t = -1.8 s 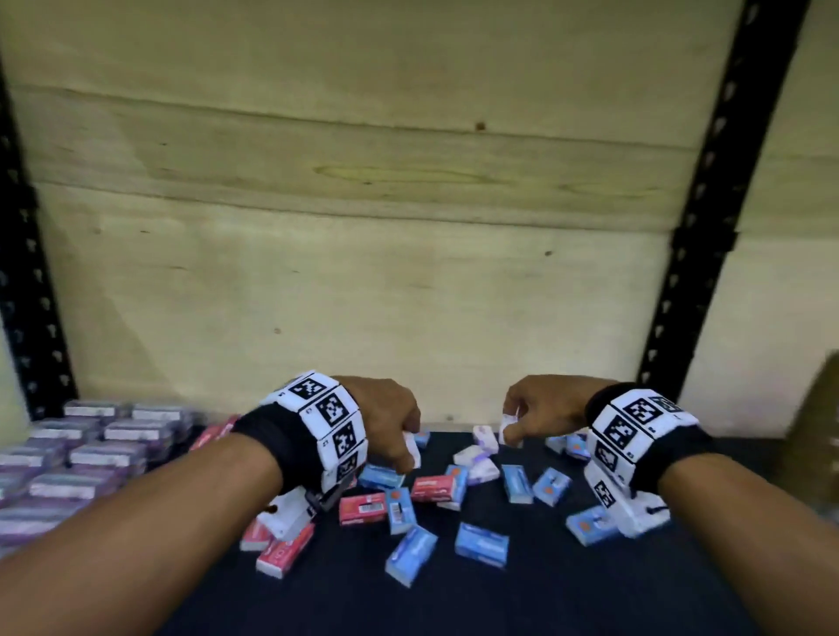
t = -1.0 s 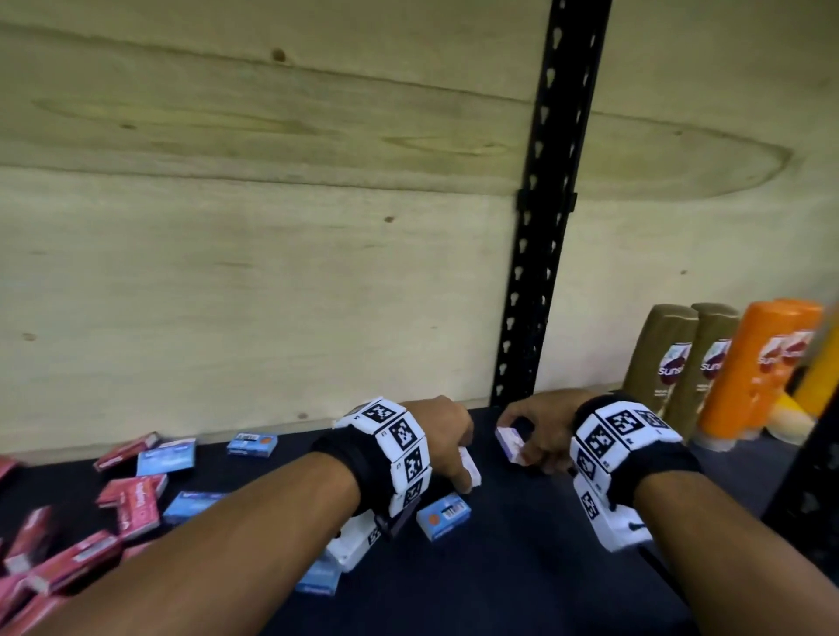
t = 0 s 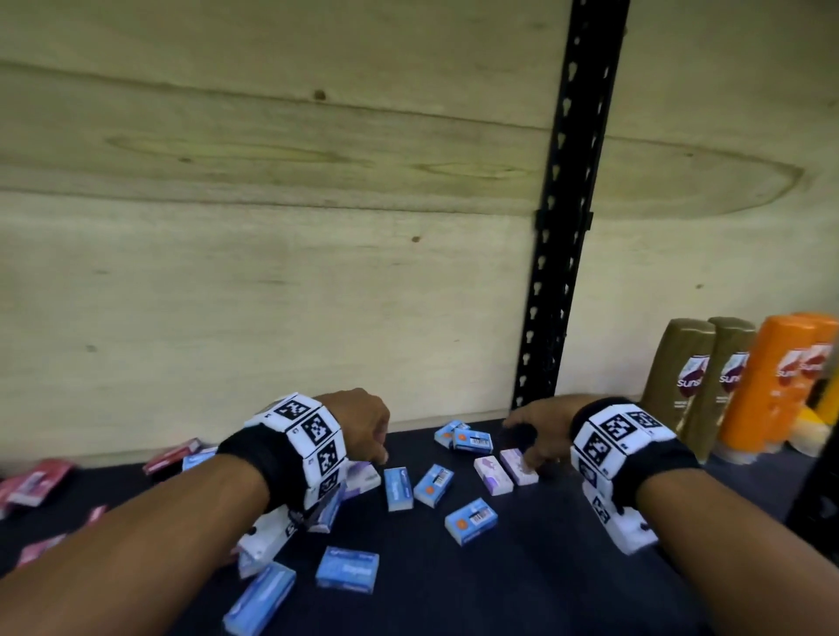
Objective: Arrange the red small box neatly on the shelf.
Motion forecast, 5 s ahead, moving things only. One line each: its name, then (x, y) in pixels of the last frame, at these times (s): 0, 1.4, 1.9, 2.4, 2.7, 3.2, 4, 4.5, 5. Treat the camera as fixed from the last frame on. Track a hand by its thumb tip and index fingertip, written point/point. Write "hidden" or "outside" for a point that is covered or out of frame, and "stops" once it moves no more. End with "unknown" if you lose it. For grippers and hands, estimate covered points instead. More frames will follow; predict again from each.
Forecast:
white and purple small box: hidden (327, 453) (369, 470) (528, 548) (548, 558) (537, 559) stops
white and purple small box: hidden (370, 444) (431, 429) (565, 480) (576, 508) (564, 511) stops
white and purple small box: (362, 480) (362, 480) (362, 480) (362, 480) (362, 480) (360, 480) (358, 481) (380, 458) (521, 471)
left hand: (386, 456)/(376, 446) (322, 457)/(321, 425) (365, 474)/(362, 437) (515, 555)/(511, 513) (539, 572)/(531, 527) (422, 502)/(405, 474) (339, 522)/(332, 482) (328, 530)/(329, 486) (342, 521)/(328, 492)
right hand: (523, 458)/(505, 421) (363, 455)/(356, 442) (450, 445)/(429, 412) (583, 487)/(574, 477) (603, 501)/(572, 486) (500, 462)/(494, 448) (374, 488)/(366, 464) (398, 462)/(390, 447) (539, 483)/(533, 466)

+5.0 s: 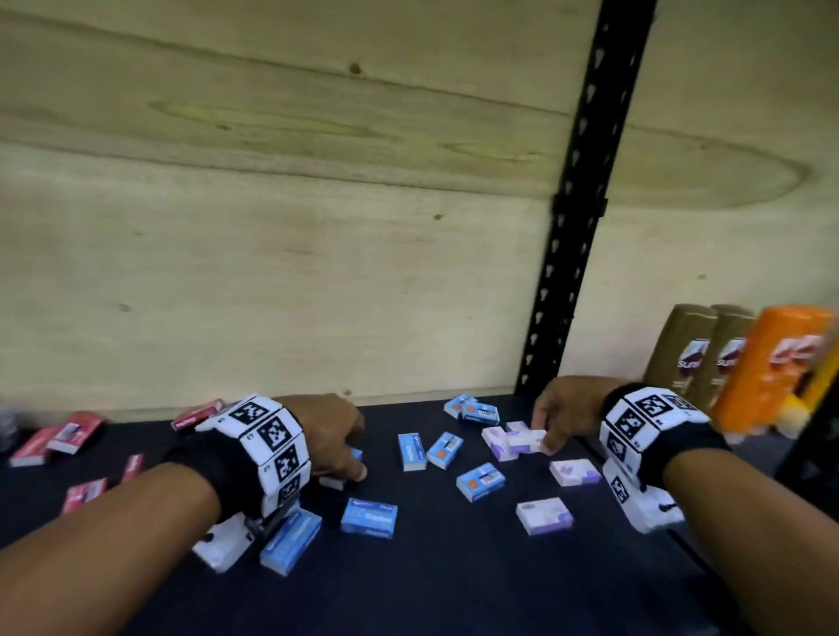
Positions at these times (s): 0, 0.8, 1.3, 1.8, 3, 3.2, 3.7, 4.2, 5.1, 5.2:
blue staples box: (232, 421) (232, 421) (232, 421) (232, 421) (432, 406) (484, 401) (514, 408) (511, 411) (505, 408) (504, 408)
left hand: (364, 476)/(349, 451) (347, 457)/(346, 420) (177, 438)/(182, 406) (61, 443)/(69, 417) (251, 454)/(260, 432) (279, 453)/(288, 431) (296, 452)/(303, 429) (253, 443)/(257, 422) (210, 441)/(200, 434) (207, 439)/(189, 439)
right hand: (544, 451)/(539, 436) (488, 429)/(492, 413) (338, 420)/(345, 400) (246, 423)/(248, 401) (442, 404)/(447, 394) (499, 400)/(510, 395) (524, 396)/(531, 390) (488, 389)/(516, 395) (378, 394)/(392, 389) (345, 399)/(356, 392)

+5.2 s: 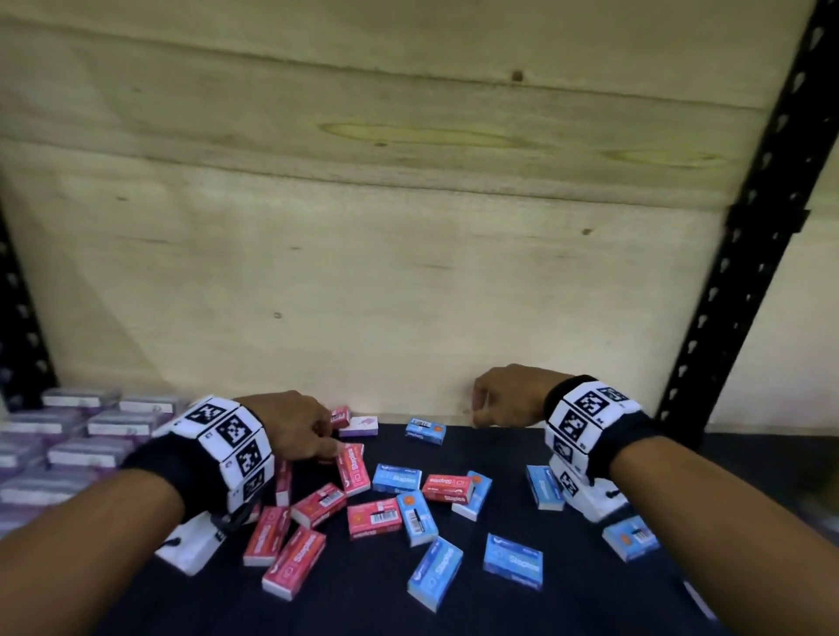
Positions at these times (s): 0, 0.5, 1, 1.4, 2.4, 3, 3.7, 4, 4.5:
white and purple small box: (358, 426) (358, 426) (354, 428) (356, 428) (563, 424) (636, 449) hidden hidden hidden
blue staples box: (425, 430) (425, 430) (425, 430) (425, 430) (425, 430) (425, 430) (425, 430) (425, 430) (441, 433)
red staples box: (447, 488) (447, 488) (447, 488) (447, 488) (447, 488) (444, 484) (445, 480) (433, 477) (431, 476)
left hand: (345, 448)/(325, 444) (323, 422)/(318, 413) (318, 432)/(324, 415) (319, 427)/(316, 416) (434, 443)/(428, 419) (471, 473)/(464, 451) (440, 490)/(440, 470) (427, 484)/(427, 467) (416, 456)/(418, 445)
right hand: (472, 421)/(480, 413) (381, 428)/(387, 415) (371, 435)/(383, 417) (370, 441)/(391, 420) (583, 433)/(595, 420) (641, 454)/(661, 435) (497, 440)/(499, 424) (451, 438)/(458, 421) (456, 441)/(467, 427)

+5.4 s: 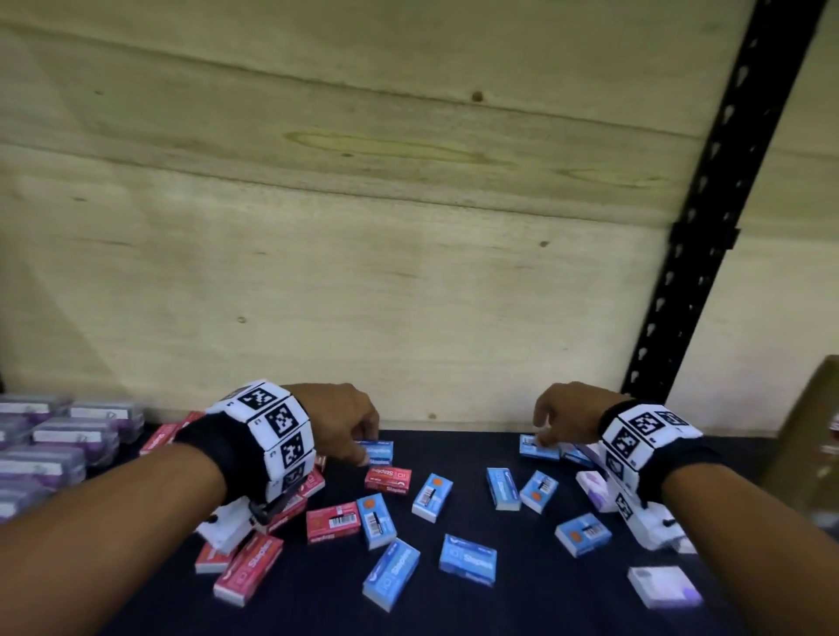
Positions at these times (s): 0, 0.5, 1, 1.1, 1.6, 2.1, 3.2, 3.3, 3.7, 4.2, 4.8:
blue staples box: (376, 452) (445, 460) (499, 447) (505, 449) (507, 453) (509, 458) (509, 458) (509, 458) (509, 458) (509, 458) hidden
blue staples box: (376, 521) (376, 521) (377, 525) (379, 523) (380, 506) (447, 458) (465, 471) stops
blue staples box: (391, 573) (391, 573) (391, 573) (391, 573) (391, 573) (391, 573) (391, 573) (391, 573) (395, 576) (475, 540) (481, 541)
blue staples box: (468, 559) (468, 559) (468, 559) (468, 559) (468, 559) (468, 559) (468, 559) (468, 559) (463, 560) (528, 486) (538, 489)
blue staples box: (503, 488) (503, 488) (503, 488) (503, 488) (502, 488) (526, 454) hidden hidden (529, 442) (529, 442) hidden
left hand: (371, 457)/(372, 439) (442, 466)/(437, 437) (390, 524)/(385, 487) (387, 533)/(381, 488) (378, 521)/(378, 480) (448, 479)/(441, 436) (439, 517)/(406, 491) (429, 540)/(385, 511) (411, 592)/(363, 566) (482, 559)/(446, 529) (402, 497)/(372, 482)
right hand: (534, 442)/(538, 426) (454, 481)/(452, 450) (504, 459)/(513, 435) (511, 460)/(520, 437) (520, 517)/(502, 469) (532, 476)/(527, 435) (510, 480)/(514, 461) (498, 504)/(506, 484) (478, 586)/(486, 553) (540, 502)/(540, 472) (481, 459)/(489, 446)

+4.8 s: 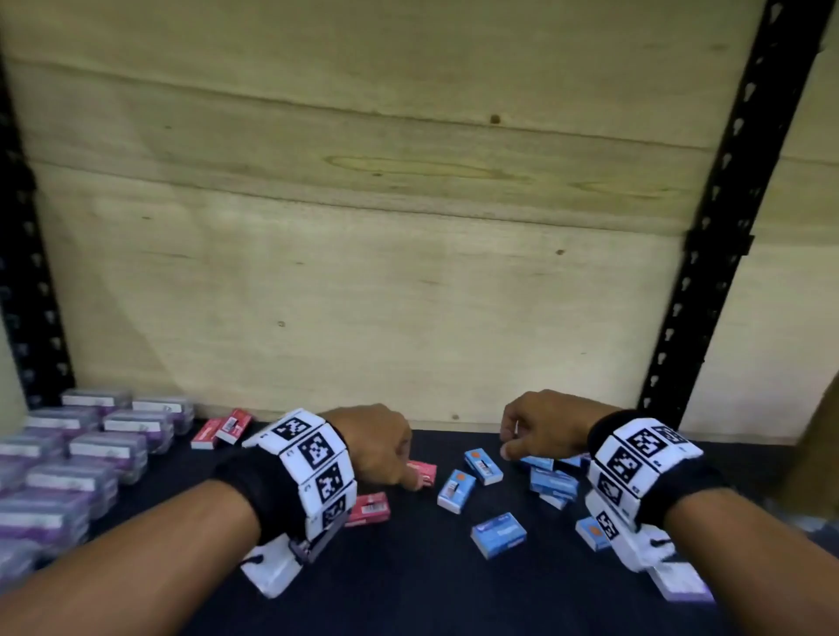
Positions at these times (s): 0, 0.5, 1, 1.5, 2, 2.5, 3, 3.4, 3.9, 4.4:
red staples box: (233, 425) (233, 425) (229, 426) (245, 433) (274, 438) (278, 442) (274, 429) (275, 425) stops
red staples box: (318, 432) (318, 432) (315, 430) (322, 423) (331, 417) (326, 422) (324, 421) (323, 423) (321, 422) (315, 418)
left hand: (424, 484)/(397, 471) (230, 417)/(233, 410) (202, 427)/(230, 406) (227, 438)/(253, 417) (270, 451)/(279, 424) (262, 446)/(281, 432) (269, 423)/(272, 417) (260, 420)/(268, 415) (266, 418)/(270, 410) (256, 427)/(277, 416)
right hand: (498, 453)/(505, 442) (351, 419)/(348, 411) (334, 426)/(290, 423) (333, 430)/(305, 418) (340, 421)/(330, 412) (332, 422)/(338, 421) (334, 424)/(342, 412) (335, 423)/(340, 412) (332, 423)/(339, 411) (328, 436)/(345, 425)

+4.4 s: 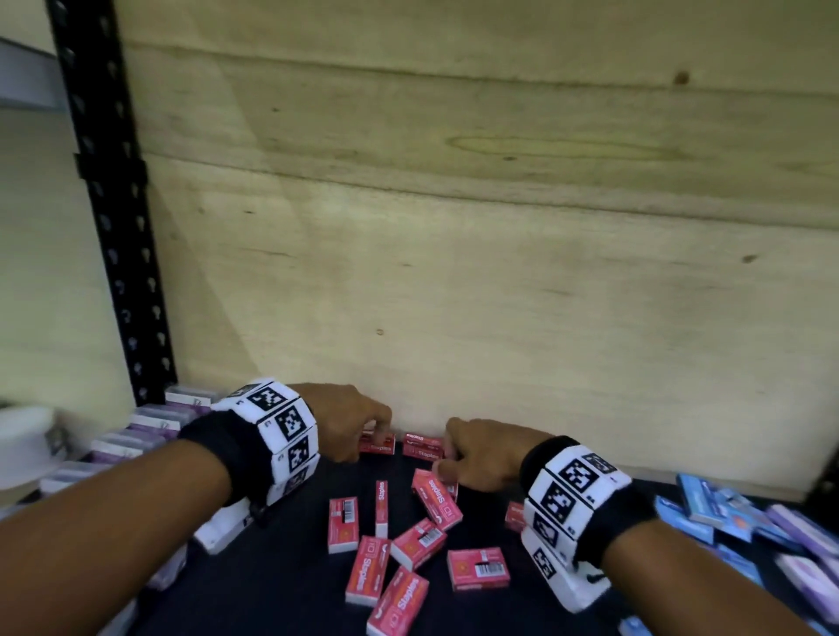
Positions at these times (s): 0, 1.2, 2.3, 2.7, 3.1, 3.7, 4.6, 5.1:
red staples box: (437, 500) (449, 446) (415, 459) (421, 464) stops
red staples box: (381, 507) (369, 478) (372, 462) stops
red staples box: (450, 488) (450, 488) (450, 488) (431, 484) (432, 490) stops
red staples box: (343, 523) (343, 523) (343, 523) (343, 523) (347, 525) (359, 502) (325, 485) (349, 503)
left hand: (356, 450)/(377, 438) (355, 465)/(362, 462) (375, 446)/(370, 422) (315, 513)/(360, 493) (328, 532)/(356, 498) (354, 506)/(348, 495) (327, 479)/(337, 472) (366, 507)/(370, 492)
right hand: (433, 468)/(451, 455) (441, 464)/(440, 439) (419, 453)/(426, 443) (442, 511)/(458, 478) (451, 507)/(456, 484) (449, 510)/(453, 499) (451, 508)/(452, 491) (452, 502)/(449, 486)

